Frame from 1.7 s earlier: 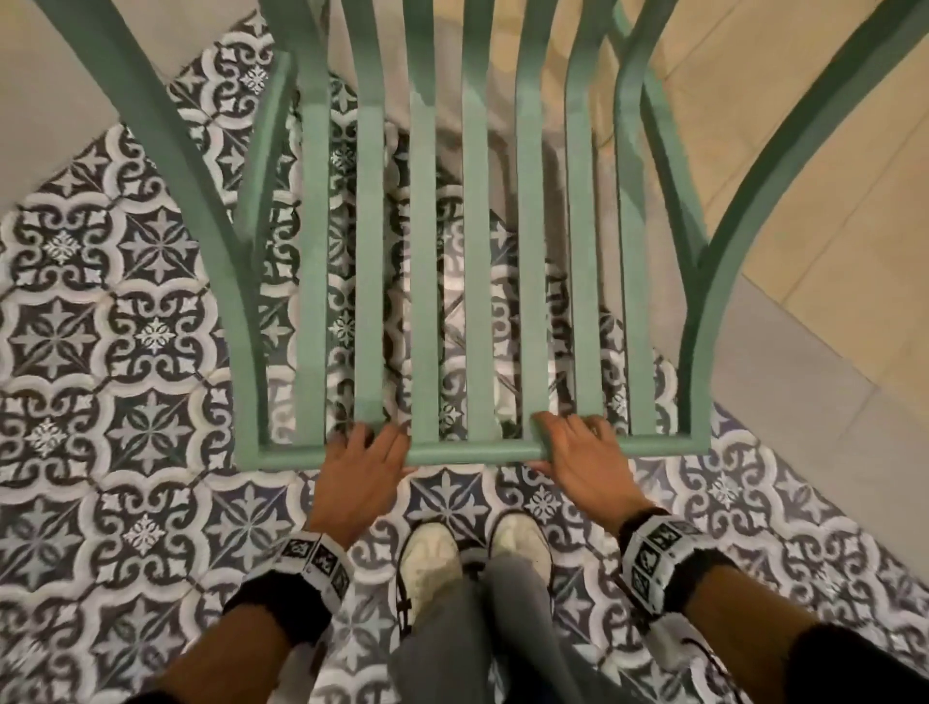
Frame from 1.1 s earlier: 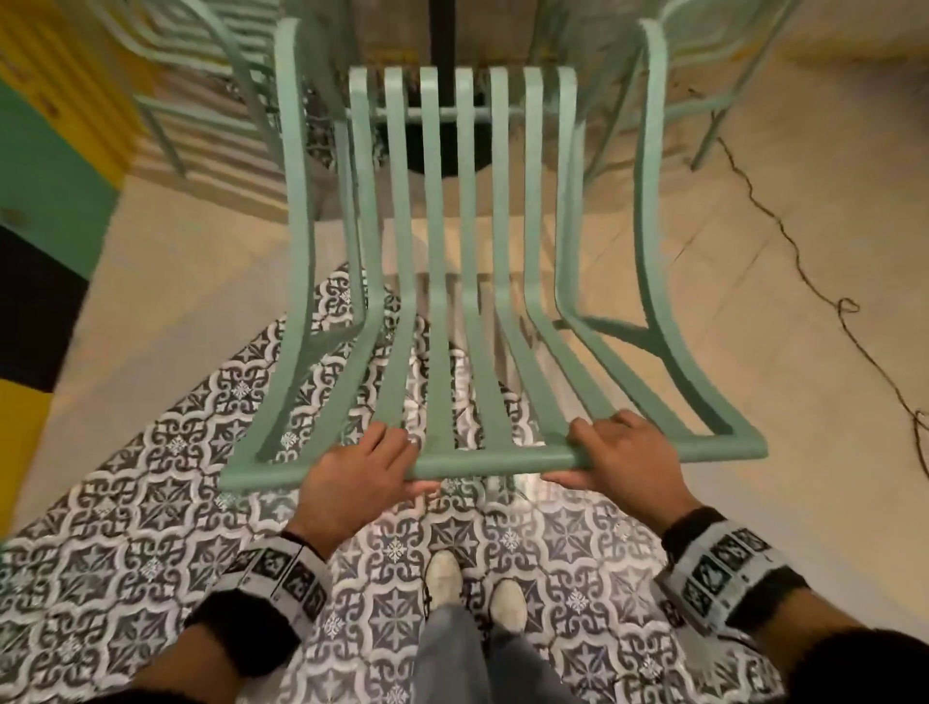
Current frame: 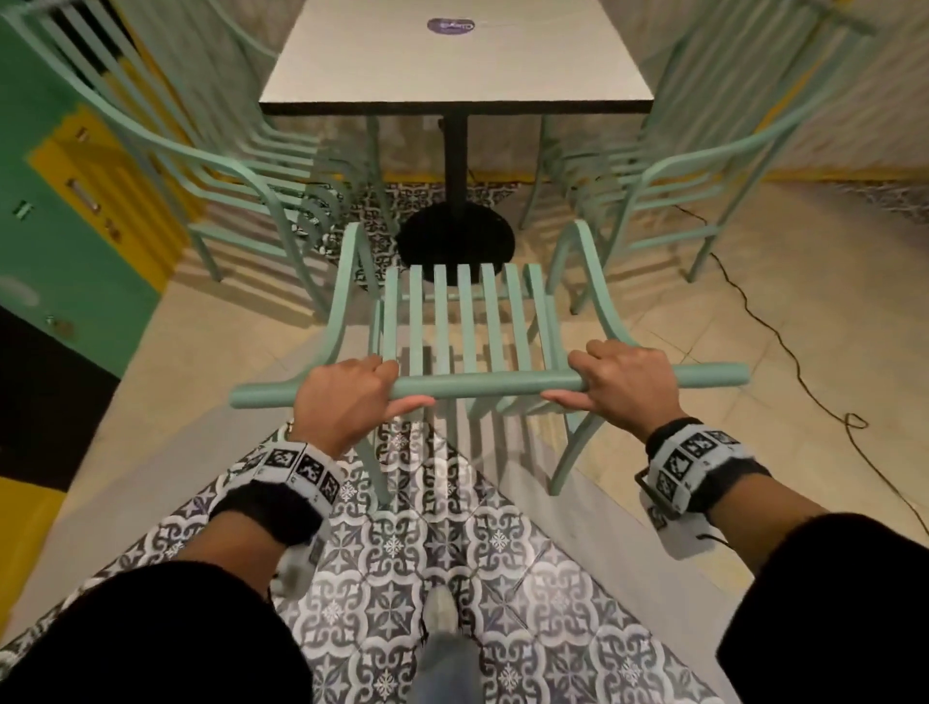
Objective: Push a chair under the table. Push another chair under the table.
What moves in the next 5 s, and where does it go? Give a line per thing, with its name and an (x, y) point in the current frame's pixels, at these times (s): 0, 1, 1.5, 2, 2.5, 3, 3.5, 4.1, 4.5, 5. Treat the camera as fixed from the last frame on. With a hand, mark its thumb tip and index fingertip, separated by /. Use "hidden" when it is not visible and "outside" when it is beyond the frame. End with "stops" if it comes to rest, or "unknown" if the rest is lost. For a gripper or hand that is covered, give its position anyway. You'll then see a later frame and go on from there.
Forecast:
mint green slatted armchair: (472, 356) (458, 276) (462, 300) stops
mint green slatted armchair: (675, 145) (675, 145) (675, 145) (675, 145) (675, 145) (689, 142) (698, 126) (651, 120) (645, 117) (646, 110)
left hand: (437, 387)/(382, 400) (427, 199)/(382, 222) unknown
right hand: (543, 381)/(587, 380) (501, 204)/(541, 218) unknown

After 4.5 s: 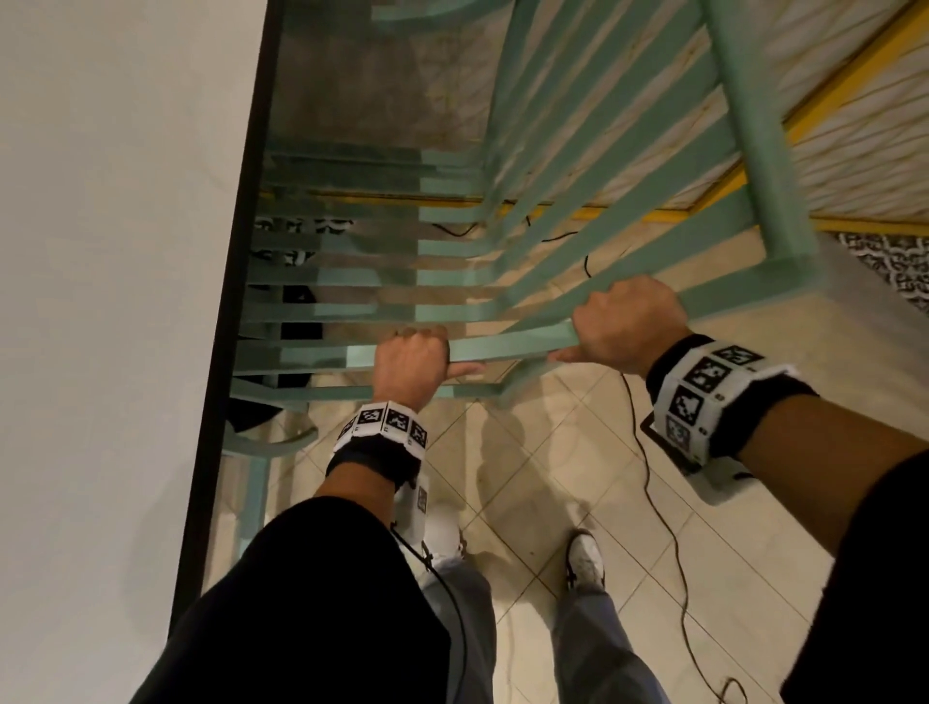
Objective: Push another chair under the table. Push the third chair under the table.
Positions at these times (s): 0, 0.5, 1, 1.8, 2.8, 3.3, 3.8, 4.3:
mint green slatted armchair: (493, 225) (493, 214) (499, 251) stops
right hand: (557, 372)/(604, 344) (544, 351)/(602, 338) unknown

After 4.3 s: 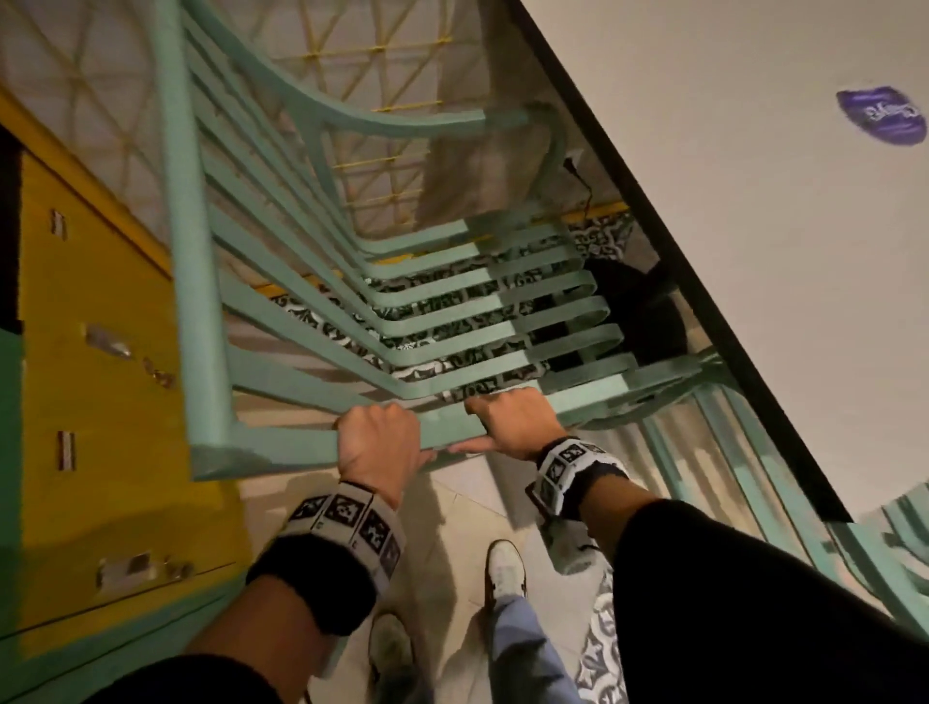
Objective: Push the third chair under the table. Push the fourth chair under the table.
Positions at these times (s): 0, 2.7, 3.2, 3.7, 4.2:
mint green slatted armchair: (755, 479) (755, 479) (755, 489) (735, 465) (740, 457)
mint green slatted armchair: (392, 298) (717, 407) stops

